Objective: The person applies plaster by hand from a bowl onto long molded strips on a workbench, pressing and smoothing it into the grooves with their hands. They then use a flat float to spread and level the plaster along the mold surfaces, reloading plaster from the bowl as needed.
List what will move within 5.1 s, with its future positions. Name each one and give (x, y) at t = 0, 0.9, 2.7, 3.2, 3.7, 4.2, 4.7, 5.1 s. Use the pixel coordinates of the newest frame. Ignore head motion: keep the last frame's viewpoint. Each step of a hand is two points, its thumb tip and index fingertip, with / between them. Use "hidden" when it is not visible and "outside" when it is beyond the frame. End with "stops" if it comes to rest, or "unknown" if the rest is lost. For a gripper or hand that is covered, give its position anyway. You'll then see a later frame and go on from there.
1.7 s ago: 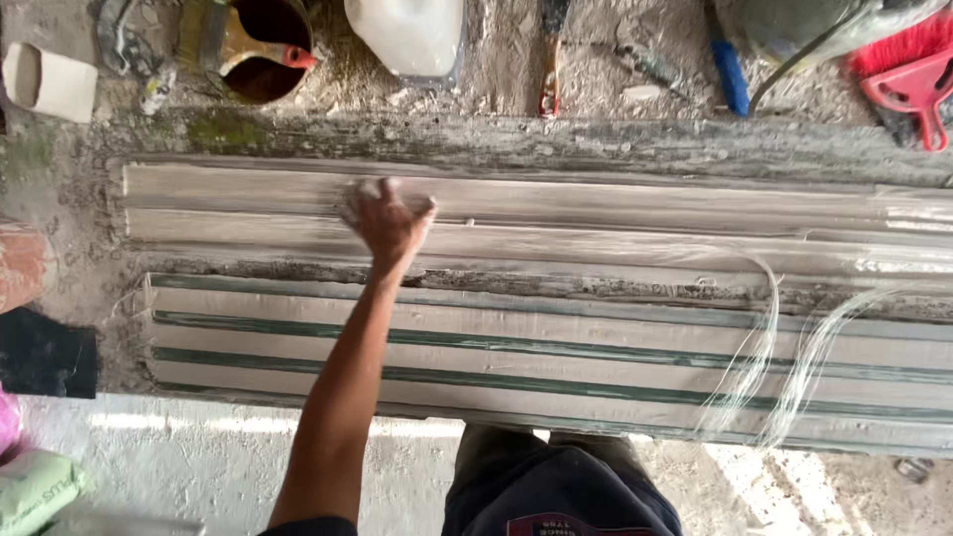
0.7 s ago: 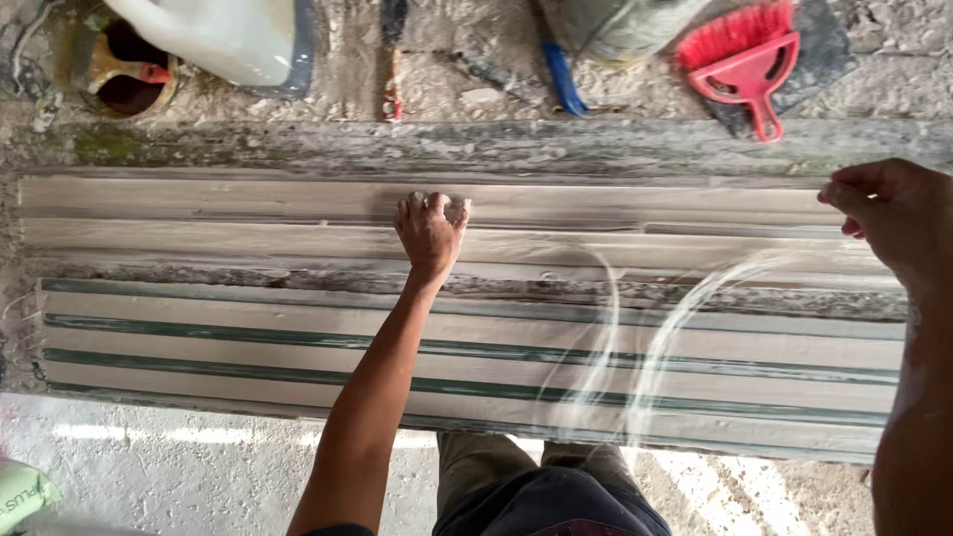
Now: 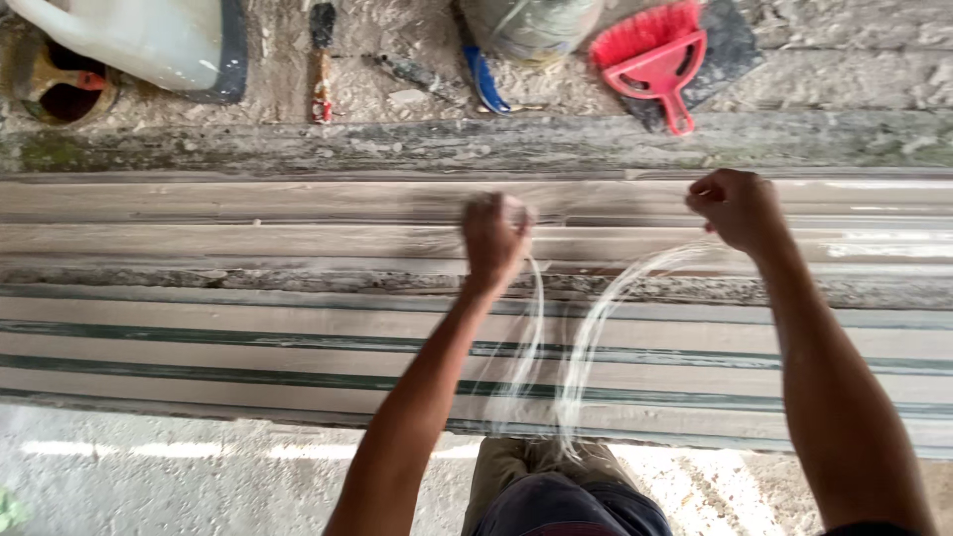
white fiber strand bundle: (596, 316) (596, 316) (899, 171) outside outside outside outside outside
left hand: (539, 203)/(517, 194) (739, 172)/(753, 207) (585, 165)/(559, 187) (709, 172)/(695, 168) (857, 186)/(831, 181) outside outside outside
right hand: (691, 196)/(696, 193) (869, 211)/(742, 219) outside outside outside outside outside outside

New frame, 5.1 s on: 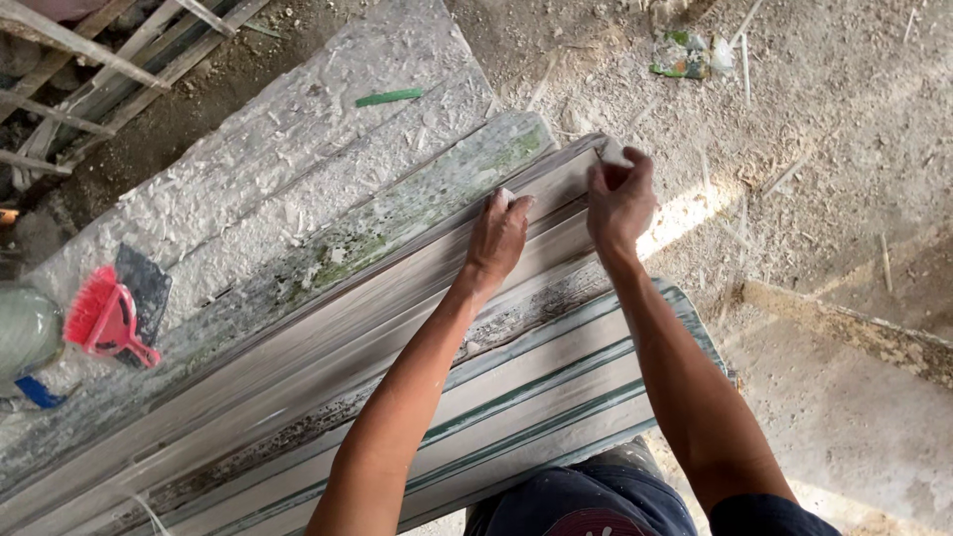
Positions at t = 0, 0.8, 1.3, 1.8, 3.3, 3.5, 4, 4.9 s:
white fiber strand bundle: (554, 182) (565, 183) (583, 176) (577, 175) (598, 203) (598, 209) hidden hidden
left hand: (528, 208)/(537, 188) (555, 200)/(547, 194) (574, 182)/(565, 179) (547, 195)/(540, 185) (586, 218)/(587, 181) (594, 191)/(622, 175) (585, 223)/(606, 187) (626, 157)/(626, 154)
right hand: (598, 153)/(636, 131) (577, 190)/(594, 173) (605, 177)/(614, 166) (616, 187)/(626, 176) (627, 203)/(622, 205) (697, 165)/(685, 166) (621, 255)/(625, 266) (596, 180)/(605, 137)

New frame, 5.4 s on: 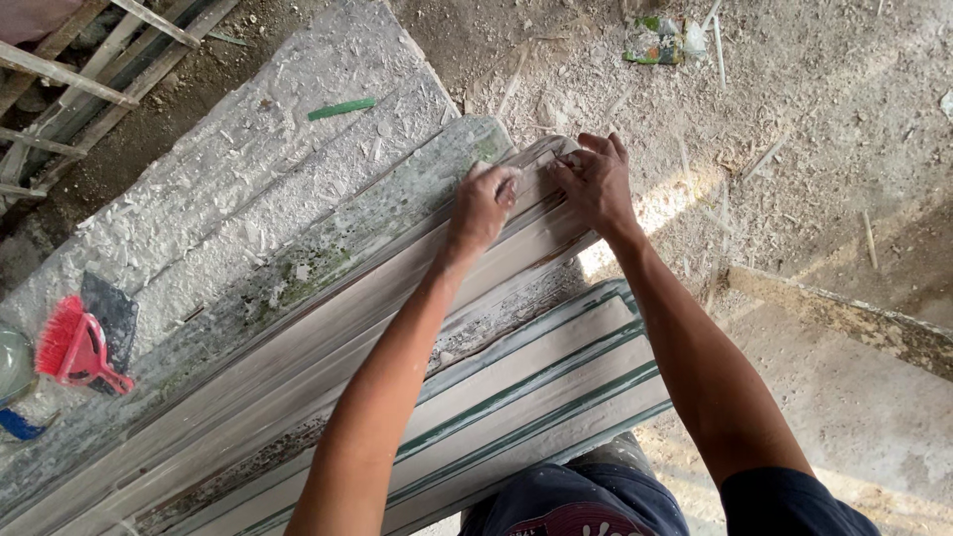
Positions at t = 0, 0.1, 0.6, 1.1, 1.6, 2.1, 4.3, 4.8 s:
white fiber strand bundle: outside outside outside outside outside outside (299, 366) (310, 353)
left hand: (522, 172)/(523, 164) (519, 183)/(519, 173) (500, 207)/(511, 182) (486, 246)/(476, 209) (360, 318)/(321, 288) (138, 510)/outside (89, 478)/(101, 483) (102, 472)/(100, 471)
right hand: (543, 159)/(545, 159) (540, 155)/(548, 150) (555, 165)/(576, 120) (533, 224)/(530, 162) (413, 289)/(404, 236) (294, 388)/(294, 375) unknown

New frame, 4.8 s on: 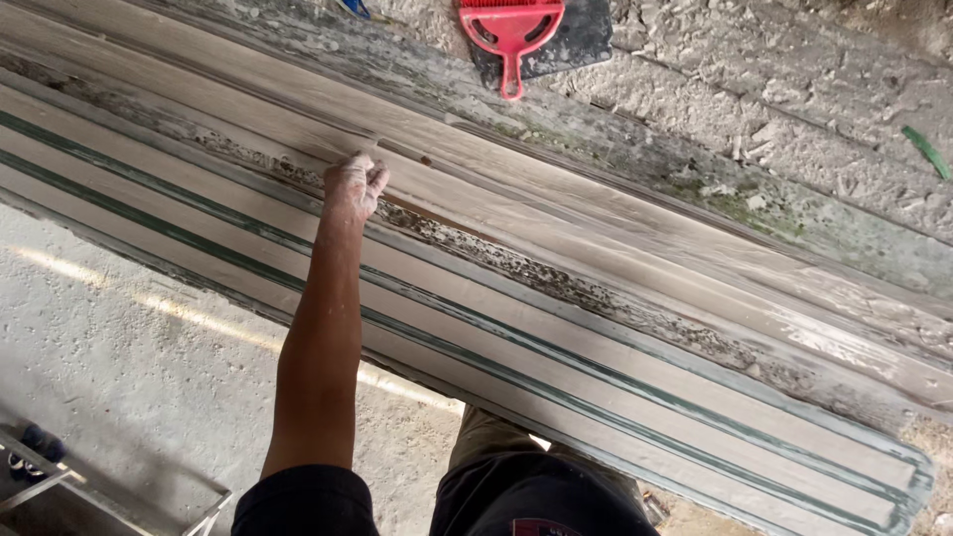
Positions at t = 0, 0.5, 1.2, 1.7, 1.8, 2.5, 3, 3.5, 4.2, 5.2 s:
white fiber strand bundle: (625, 268) (638, 278) (728, 318) (784, 341) (800, 349) (849, 380) (854, 395) hidden hidden hidden
left hand: (375, 146)/(375, 144) (394, 154)/(350, 129) (575, 244)/(560, 232) (712, 309)/(704, 304) (737, 322)/(732, 315) (843, 385)/(871, 380) (886, 404)/(889, 397) (891, 415)/(913, 399) (908, 459)/outside (911, 431)/(921, 417)

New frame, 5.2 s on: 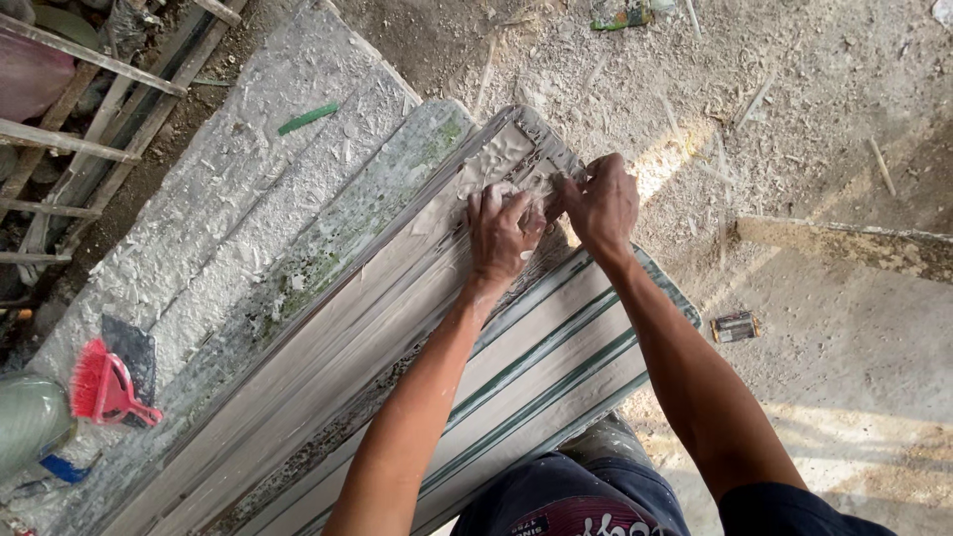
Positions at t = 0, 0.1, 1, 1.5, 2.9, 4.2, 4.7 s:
left hand: (544, 206)/(536, 187) (539, 207)/(538, 186) (493, 295)/(459, 252) (385, 360)/(344, 333) outside outside outside
right hand: (553, 173)/(592, 170) (566, 169)/(585, 164) (535, 233)/(535, 169) (414, 308)/(413, 246) outside/(75, 520) outside outside

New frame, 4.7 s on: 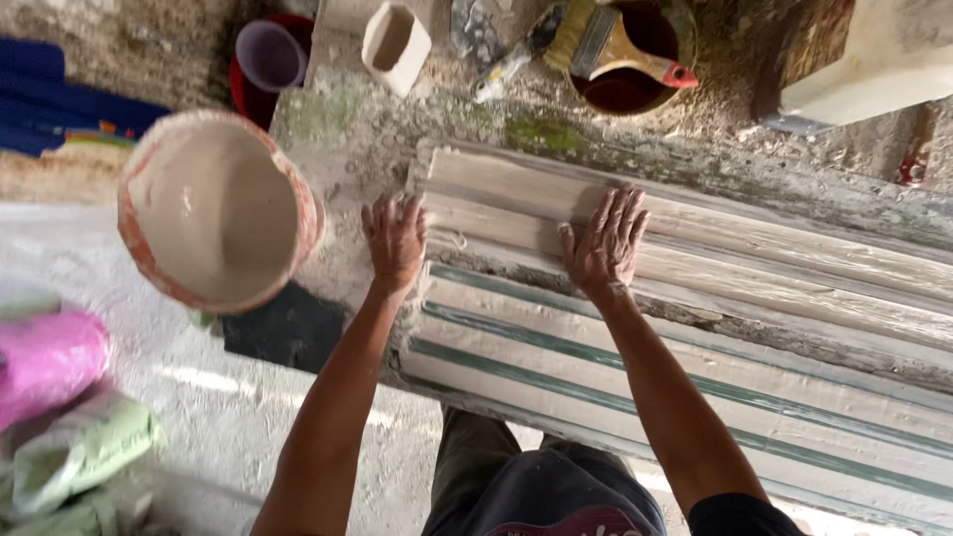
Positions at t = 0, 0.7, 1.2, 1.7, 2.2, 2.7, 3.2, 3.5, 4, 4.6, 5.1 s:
left hand: (425, 220)/(417, 197) (377, 302)/(364, 274) (371, 298)/(358, 275) outside outside outside outside outside outside (207, 279)/(224, 266) (417, 291)/(425, 289)
right hand: (565, 225)/(614, 188) (369, 188)/(409, 141) (459, 242)/(476, 239) (226, 182)/(239, 153) (262, 220)/(274, 198) (293, 227)/(306, 209) (278, 236)/(293, 215) (272, 250)/(291, 231) (194, 235)/(225, 203) (339, 315)/(346, 304) (433, 293)/(434, 286)

